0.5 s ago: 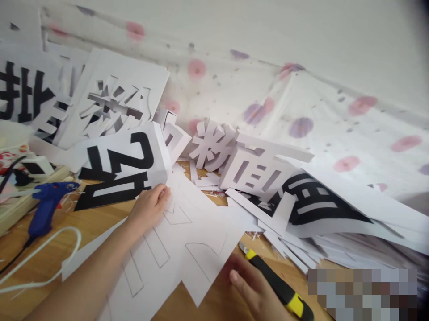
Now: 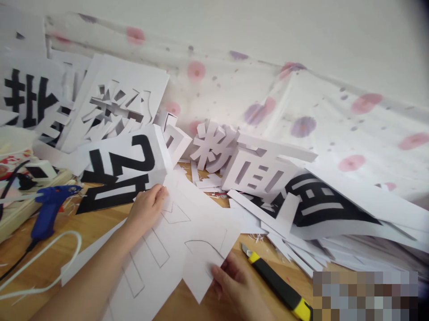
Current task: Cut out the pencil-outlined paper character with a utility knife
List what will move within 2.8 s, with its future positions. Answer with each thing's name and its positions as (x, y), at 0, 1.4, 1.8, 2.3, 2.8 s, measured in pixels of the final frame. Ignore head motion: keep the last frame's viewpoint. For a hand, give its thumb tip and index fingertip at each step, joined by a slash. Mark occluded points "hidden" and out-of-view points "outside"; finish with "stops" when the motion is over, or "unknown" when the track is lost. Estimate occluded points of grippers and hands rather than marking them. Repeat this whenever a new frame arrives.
white sheet with pencil outline: (166, 241) (158, 236) (162, 238) (171, 246) (170, 244)
black and yellow utility knife: (278, 284) (278, 284) (278, 284) (278, 284) (270, 278)
small curved white paper piece: (204, 257) (218, 258) hidden hidden hidden
left hand: (165, 190)/(167, 197) (153, 185)/(155, 190) (158, 186)/(160, 193) (168, 191)/(168, 194) (165, 189)/(167, 192)
right hand: (212, 264)/(206, 258) (222, 261)/(216, 246) (239, 243)/(239, 227) (248, 260)/(232, 250) (265, 283)/(259, 264)

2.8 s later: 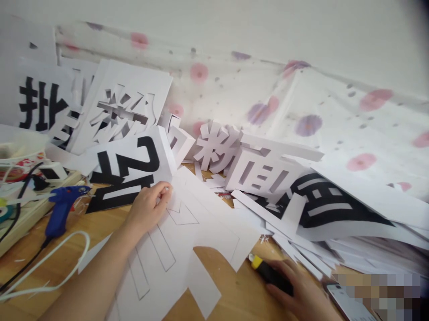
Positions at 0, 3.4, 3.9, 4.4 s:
white sheet with pencil outline: (176, 243) (178, 259) (178, 260) (175, 249)
black and yellow utility knife: (276, 278) hidden hidden (216, 272)
left hand: (169, 189)/(171, 192) (161, 186)/(167, 196) stops

